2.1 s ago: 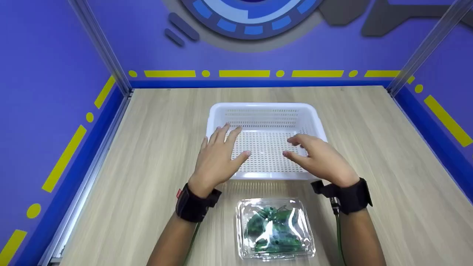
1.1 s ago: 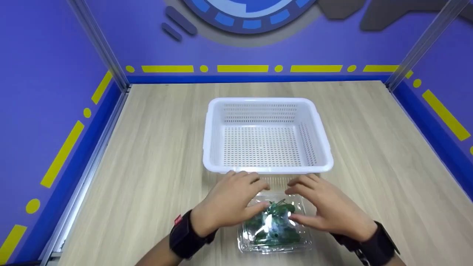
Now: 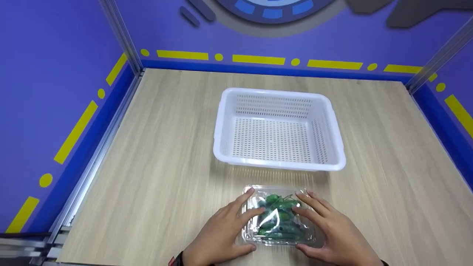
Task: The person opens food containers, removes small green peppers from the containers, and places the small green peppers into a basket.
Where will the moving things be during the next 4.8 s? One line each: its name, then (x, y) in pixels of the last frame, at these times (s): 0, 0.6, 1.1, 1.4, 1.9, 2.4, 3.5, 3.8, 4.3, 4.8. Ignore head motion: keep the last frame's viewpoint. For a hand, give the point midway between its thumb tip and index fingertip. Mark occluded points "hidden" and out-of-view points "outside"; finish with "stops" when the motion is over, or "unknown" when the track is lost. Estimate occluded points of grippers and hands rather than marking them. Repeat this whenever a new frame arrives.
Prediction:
clear plastic clamshell container: (281, 217) (277, 216) (276, 215) (276, 214) (276, 212) stops
right hand: (294, 230) (293, 229) (295, 229) (295, 227) (293, 223) (301, 232) (303, 232) (303, 232) (305, 232) (307, 231)

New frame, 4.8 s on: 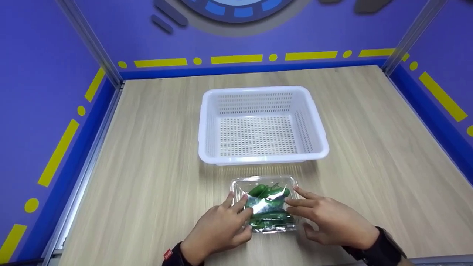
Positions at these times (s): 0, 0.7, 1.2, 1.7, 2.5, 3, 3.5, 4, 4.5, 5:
clear plastic clamshell container: (265, 205) (265, 203) (266, 206) (266, 207) (265, 208) (268, 211) (266, 219) (270, 224) (268, 222) (264, 213)
left hand: (250, 221) (251, 218) (252, 212) (253, 194) (244, 162) (253, 157) (263, 182) outside (256, 250) (244, 231)
right hand: (298, 221) (297, 219) (297, 205) (308, 195) (289, 219) (303, 175) (308, 170) (327, 179) (351, 197) (350, 223)

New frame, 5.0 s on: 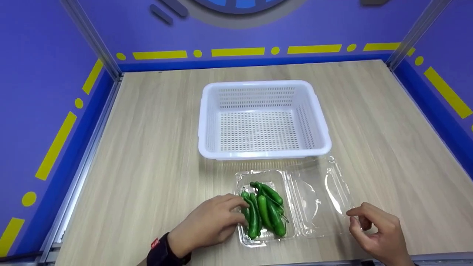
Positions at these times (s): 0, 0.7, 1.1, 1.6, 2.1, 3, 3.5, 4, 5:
clear plastic clamshell container: (265, 208) (261, 200) stops
slender curved green pepper: (264, 211) (264, 211) (264, 211) (264, 211) hidden hidden hidden (248, 204) (244, 158)
left hand: (244, 227) (241, 215) (242, 214) (242, 167) (237, 161) (207, 124) (208, 129) stops
right hand: (352, 220) (328, 222) (323, 212) (280, 202) (270, 206) (263, 203) (264, 202) (268, 197) (271, 163)

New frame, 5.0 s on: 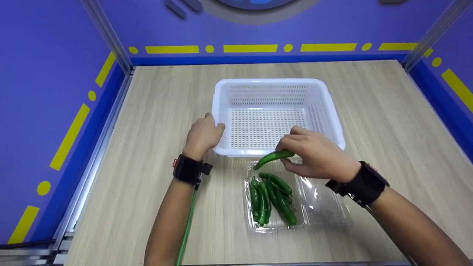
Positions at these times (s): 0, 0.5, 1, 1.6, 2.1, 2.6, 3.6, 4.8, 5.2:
slender curved green pepper: (273, 157) (280, 141) (283, 132) (288, 120) (296, 111) (303, 103) (300, 103) (292, 105) (291, 106)
right hand: (284, 162) (290, 147) (294, 138) (300, 127) (308, 119) (313, 114) (309, 111) (302, 110) (301, 110)

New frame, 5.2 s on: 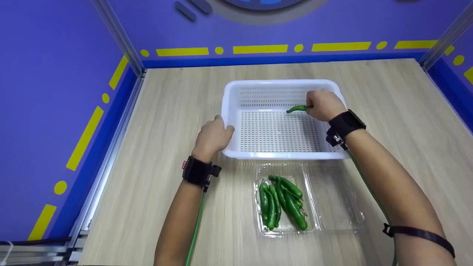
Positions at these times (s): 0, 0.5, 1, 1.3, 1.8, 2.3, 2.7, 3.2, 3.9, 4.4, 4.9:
right hand: (312, 112) (312, 111) (311, 111) (311, 112) (309, 112) (305, 106) (310, 97) (315, 92) (326, 96) (330, 105) (316, 133)

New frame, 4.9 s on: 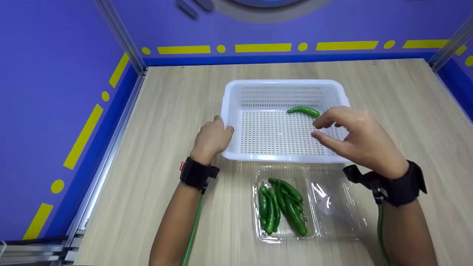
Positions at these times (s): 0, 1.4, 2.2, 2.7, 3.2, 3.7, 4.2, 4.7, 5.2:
right hand: (317, 136) (285, 185) (272, 199) (272, 195) (275, 193) (281, 192) (285, 191) (288, 189) (291, 184)

